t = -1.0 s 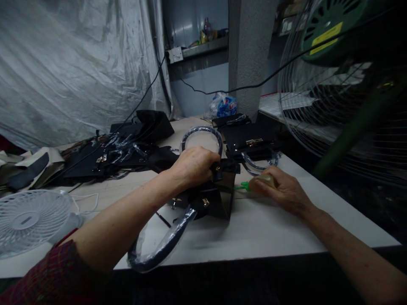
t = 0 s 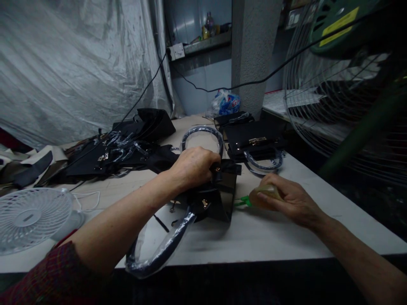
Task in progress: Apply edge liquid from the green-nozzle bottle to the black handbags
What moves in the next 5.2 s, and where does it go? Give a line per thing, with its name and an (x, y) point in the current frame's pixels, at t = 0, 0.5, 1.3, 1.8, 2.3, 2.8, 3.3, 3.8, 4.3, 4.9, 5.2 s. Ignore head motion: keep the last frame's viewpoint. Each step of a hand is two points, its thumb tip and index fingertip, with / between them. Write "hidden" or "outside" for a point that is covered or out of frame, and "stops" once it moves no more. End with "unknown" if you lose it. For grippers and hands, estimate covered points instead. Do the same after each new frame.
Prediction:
black handbag with plastic-wrapped handles: (200, 189) (200, 190) (200, 192) (198, 194) (198, 195) (198, 196) (196, 202) (194, 207) (186, 223) stops
squeeze bottle with green nozzle: (263, 197) (263, 186) (262, 191) (262, 203) (263, 206) (265, 208) (262, 211) (264, 209) (269, 208) (266, 210) (266, 214)
left hand: (208, 170)/(216, 170) (207, 170)/(215, 171) (207, 171)/(214, 173) (206, 174)/(214, 174) (205, 176)/(214, 177) (204, 177)/(212, 180) (205, 184)/(214, 187) (202, 190)/(212, 194) (194, 208)/(209, 211) (194, 210)/(206, 216) (195, 211)/(204, 219)
right hand: (258, 190)/(263, 191) (258, 184)/(264, 186) (257, 188)/(264, 189) (257, 198)/(262, 199) (259, 201)/(263, 203) (261, 205)/(265, 205) (257, 203)/(265, 207) (260, 203)/(265, 204) (263, 201)/(270, 205) (262, 201)/(267, 205) (261, 207)/(266, 211)

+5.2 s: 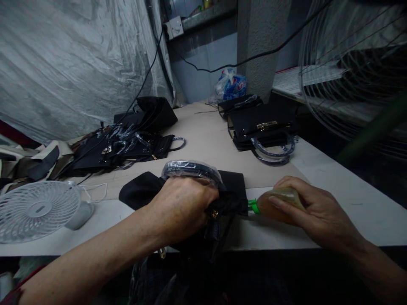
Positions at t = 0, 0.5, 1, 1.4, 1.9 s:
squeeze bottle with green nozzle: (277, 204) (276, 202) (281, 204) (288, 206) (301, 234)
right hand: (272, 197)/(277, 200) (269, 197)/(274, 198) (276, 197)/(281, 197) (279, 196)/(282, 197) (285, 215)/(286, 216)

